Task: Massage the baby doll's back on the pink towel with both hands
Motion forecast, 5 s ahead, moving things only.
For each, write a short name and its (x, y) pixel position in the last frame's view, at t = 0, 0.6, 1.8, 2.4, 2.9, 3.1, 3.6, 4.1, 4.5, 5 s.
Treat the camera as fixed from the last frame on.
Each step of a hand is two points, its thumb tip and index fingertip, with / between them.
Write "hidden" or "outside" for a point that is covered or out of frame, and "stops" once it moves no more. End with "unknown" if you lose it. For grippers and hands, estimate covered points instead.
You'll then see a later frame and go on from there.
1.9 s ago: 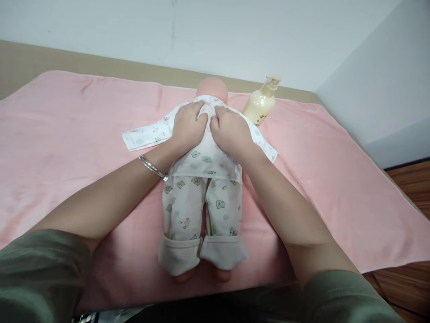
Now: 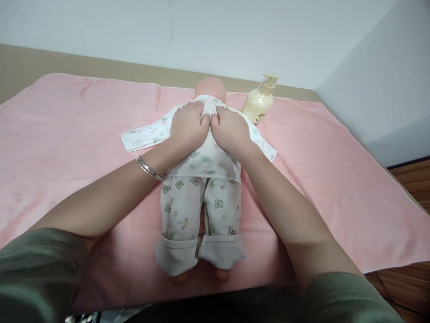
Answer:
right hand: (213, 113)/(211, 121) (212, 117)/(208, 127) (211, 115)/(209, 109) (210, 115)/(208, 104) (210, 111)/(210, 101) (210, 117)/(210, 115) (212, 110)/(211, 110) (213, 111)/(210, 116) (210, 118)/(212, 131) (213, 110)/(214, 116)

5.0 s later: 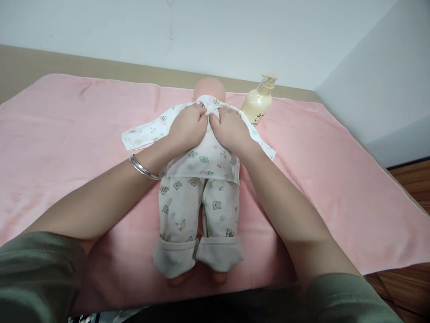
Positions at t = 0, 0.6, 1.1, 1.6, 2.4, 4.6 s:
left hand: (205, 115)/(210, 121) (202, 113)/(209, 110) (203, 114)/(206, 121) (204, 118)/(205, 122) (201, 107)/(203, 119) (198, 114)/(204, 107)
right hand: (212, 110)/(213, 116) (208, 114)/(213, 104) (208, 114)/(210, 106) (209, 110)/(211, 107) (200, 121)/(203, 109) (205, 114)/(202, 102)

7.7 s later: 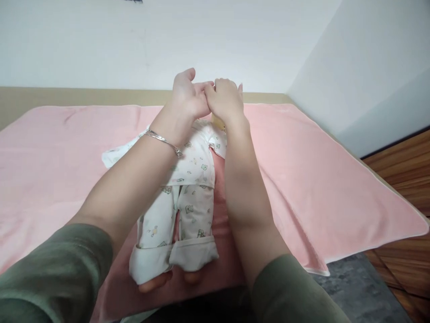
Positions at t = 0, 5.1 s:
right hand: (209, 83)/(206, 90) (71, 72)/(86, 53)

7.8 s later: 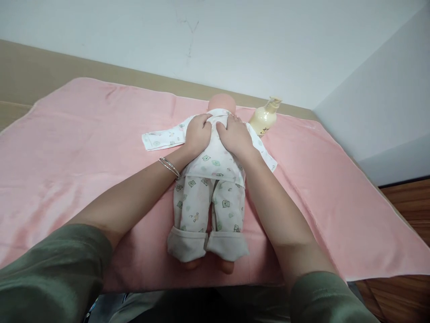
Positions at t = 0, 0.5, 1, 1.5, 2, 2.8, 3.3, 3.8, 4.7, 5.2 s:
left hand: (206, 123)/(214, 116) (208, 123)/(215, 117) (214, 118)/(217, 125) (213, 122)/(214, 127) (218, 127)/(217, 124) (213, 123)/(214, 118) (215, 124)/(218, 128) (215, 122)/(215, 129) (215, 127)/(216, 131) (214, 123)/(212, 131)
right hand: (220, 122)/(228, 116) (222, 120)/(225, 115) (222, 127)/(224, 129) (221, 127)/(221, 135) (222, 118)/(223, 120) (223, 122)/(225, 129) (222, 121)/(224, 122) (222, 125)/(222, 126) stops

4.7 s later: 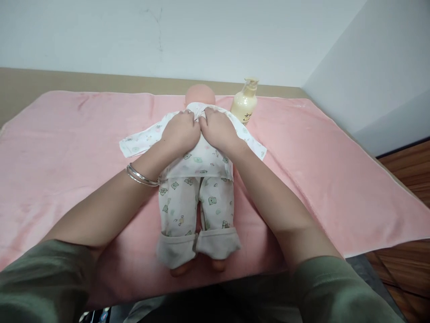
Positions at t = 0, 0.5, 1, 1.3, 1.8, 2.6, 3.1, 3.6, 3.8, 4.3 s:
right hand: (202, 114)/(204, 119) (201, 117)/(202, 120) (203, 125)/(198, 126) (202, 121)/(198, 123) (200, 117)/(202, 108) (198, 126)/(199, 121) (202, 116)/(201, 116) (202, 114)/(201, 114) (200, 117)/(200, 109) (197, 120)/(197, 110)

